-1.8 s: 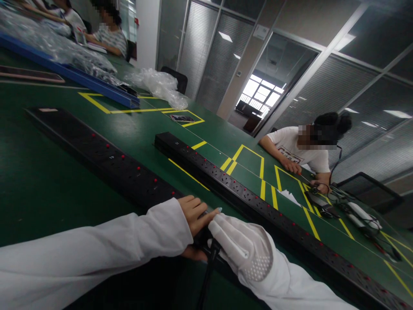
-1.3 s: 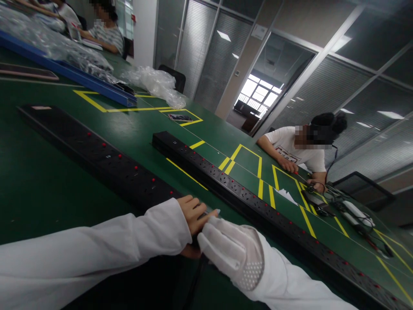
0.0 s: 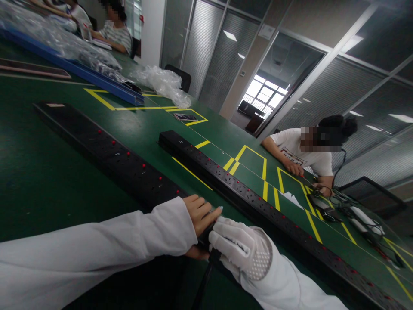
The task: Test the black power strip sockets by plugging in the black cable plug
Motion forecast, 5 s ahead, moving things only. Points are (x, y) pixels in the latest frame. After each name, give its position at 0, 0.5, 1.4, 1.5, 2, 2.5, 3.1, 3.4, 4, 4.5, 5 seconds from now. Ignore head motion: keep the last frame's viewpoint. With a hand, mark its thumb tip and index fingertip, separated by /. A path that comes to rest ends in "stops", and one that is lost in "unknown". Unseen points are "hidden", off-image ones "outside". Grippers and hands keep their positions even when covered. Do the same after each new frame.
black cable plug: (216, 253) (215, 250) (215, 246) (214, 245) (214, 248) (215, 248) (217, 248) (216, 247) (215, 250) (216, 250) (219, 245)
left hand: (210, 244)/(220, 208) (208, 244)/(218, 208) (203, 246)/(219, 211) (203, 247)/(218, 211) (201, 245)/(217, 211) (201, 245)/(217, 212) (200, 242)/(219, 211) (201, 243)/(220, 211) (200, 246)/(216, 213) (202, 244)/(219, 212) (201, 240)/(216, 213)
right hand: (221, 243)/(214, 236) (214, 247)/(209, 234) (213, 244)/(209, 230) (214, 245)/(208, 229) (216, 248)/(208, 226) (217, 246)/(209, 226) (217, 243)/(210, 223) (219, 245)/(209, 224) (218, 247)/(207, 224) (218, 246)/(210, 226) (220, 244)/(210, 221)

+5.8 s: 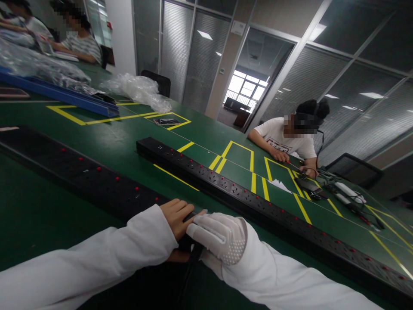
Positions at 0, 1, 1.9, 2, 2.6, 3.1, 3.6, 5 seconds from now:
left hand: (190, 246)/(203, 212) (190, 243)/(205, 212) (188, 237)/(203, 213) (187, 238)/(204, 213) (181, 241)/(205, 212) (187, 233)/(207, 211) (185, 226)/(207, 213) (182, 243)/(193, 219)

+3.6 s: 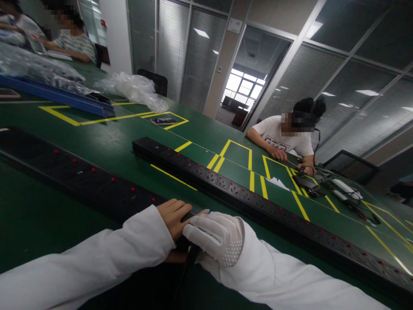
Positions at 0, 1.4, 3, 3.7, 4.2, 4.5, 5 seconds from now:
black cable plug: (194, 250) (195, 244) hidden (225, 244) (226, 247) (223, 253) (227, 250)
left hand: (184, 226)/(205, 212) (181, 243)/(191, 219) (188, 250)/(204, 211) (191, 249)/(204, 212) (190, 250)/(204, 211) (191, 250)/(204, 211) (194, 248)/(205, 211)

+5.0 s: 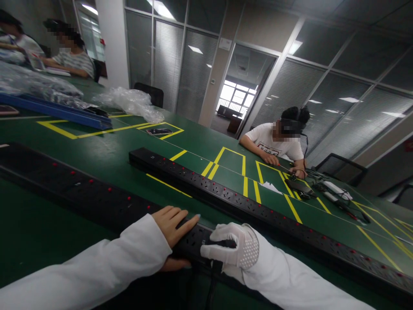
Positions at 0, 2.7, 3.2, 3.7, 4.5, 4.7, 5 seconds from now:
right hand: (205, 252)/(212, 246) (223, 259)/(202, 244) (220, 250)/(203, 243) (212, 248)/(204, 244) (214, 257)/(206, 240) (215, 255)/(207, 241) (216, 258)/(209, 239)

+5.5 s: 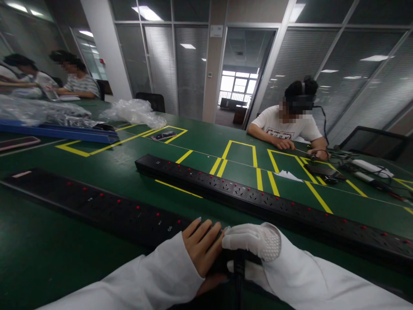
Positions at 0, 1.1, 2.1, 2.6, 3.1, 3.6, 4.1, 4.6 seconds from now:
black cable plug: (239, 257) (236, 265) (236, 265) (237, 257) (236, 266) (237, 264) (237, 268) (247, 261)
left hand: (219, 269)/(228, 231) (225, 271)/(229, 230) stops
right hand: (236, 263)/(223, 241) (237, 265)/(222, 244) (239, 263)/(219, 244) (238, 261)/(224, 239) (240, 267)/(221, 245) (240, 268)/(223, 241) (241, 270)/(222, 246) (241, 259)/(233, 245)

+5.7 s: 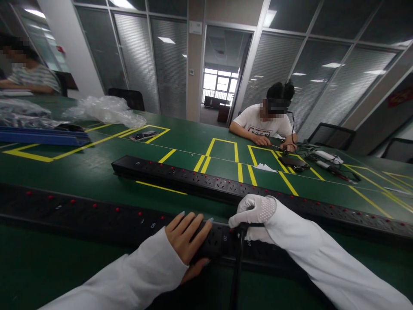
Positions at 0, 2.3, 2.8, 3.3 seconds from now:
black cable plug: (241, 229) (238, 263) (241, 266) (245, 250)
right hand: (230, 221)/(237, 220) (234, 261)/(227, 241) (236, 276)/(228, 249) (243, 256)/(233, 238)

